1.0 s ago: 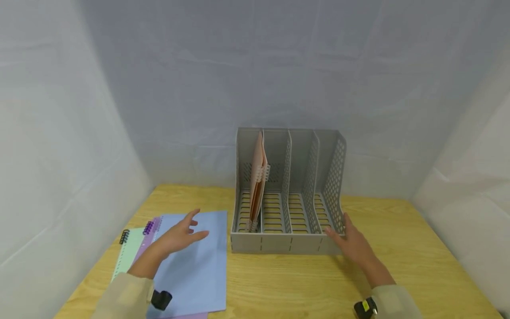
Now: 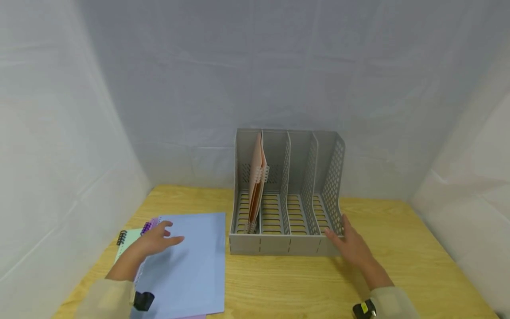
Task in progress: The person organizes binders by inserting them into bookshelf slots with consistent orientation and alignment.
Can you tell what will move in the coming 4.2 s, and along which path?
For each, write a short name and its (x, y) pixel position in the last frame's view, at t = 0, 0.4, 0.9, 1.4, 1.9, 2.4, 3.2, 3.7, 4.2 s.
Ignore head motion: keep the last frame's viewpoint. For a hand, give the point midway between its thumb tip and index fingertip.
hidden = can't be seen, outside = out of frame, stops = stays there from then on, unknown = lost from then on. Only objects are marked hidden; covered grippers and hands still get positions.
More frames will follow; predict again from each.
left hand: (175, 228) (166, 230) (161, 228) (158, 233) (158, 236) (153, 245) (154, 248) (153, 245) (154, 241)

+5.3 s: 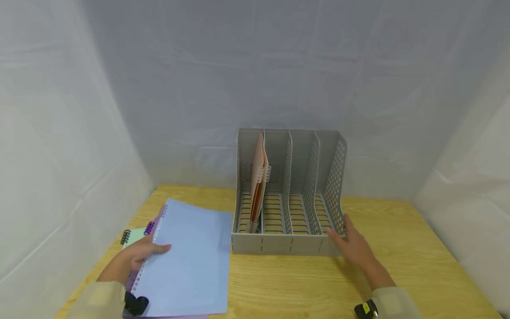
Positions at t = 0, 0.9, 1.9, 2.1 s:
light blue spiral binder: (190, 257) (189, 250) (182, 236) (181, 235)
left hand: (166, 237) (164, 229) (161, 217) (161, 216)

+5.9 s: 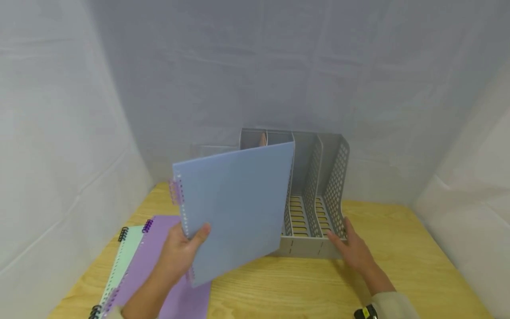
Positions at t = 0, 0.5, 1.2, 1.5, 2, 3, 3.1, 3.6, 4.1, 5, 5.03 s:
light blue spiral binder: (236, 209) (239, 202) (250, 195) (253, 193) (256, 189) (265, 183) (265, 183) (270, 182) (275, 180) (277, 176) (278, 176)
left hand: (206, 220) (213, 216) (224, 208) (230, 207) (234, 203) (244, 197) (246, 198) (252, 196) (256, 193) (261, 185) (260, 184)

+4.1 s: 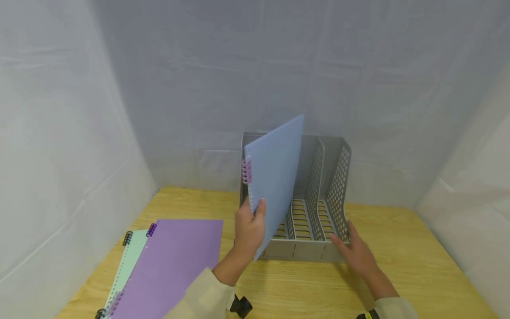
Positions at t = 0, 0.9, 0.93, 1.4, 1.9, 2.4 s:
light blue spiral binder: (277, 183) (279, 179) (279, 179) (280, 178) (281, 176) (284, 173)
left hand: (258, 196) (263, 188) (262, 187) (259, 179) (269, 186) (270, 176)

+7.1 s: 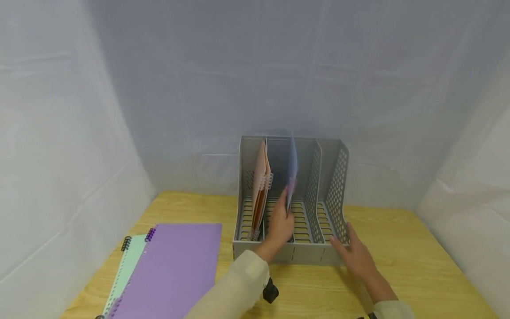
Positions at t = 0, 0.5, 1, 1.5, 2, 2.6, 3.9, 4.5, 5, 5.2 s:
light blue spiral binder: hidden (295, 175) (295, 177) (294, 178) (293, 182) (292, 185) stops

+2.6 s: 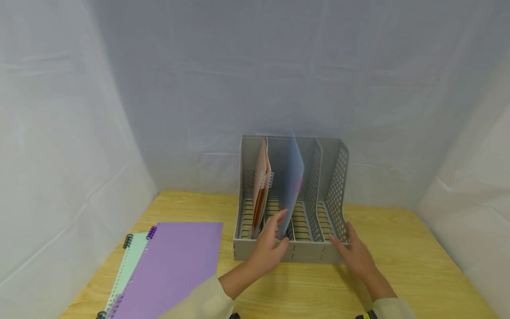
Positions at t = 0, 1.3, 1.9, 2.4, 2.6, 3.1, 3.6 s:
left hand: (280, 220) (261, 252) (245, 249) (235, 248) (231, 248) (221, 252) (213, 253)

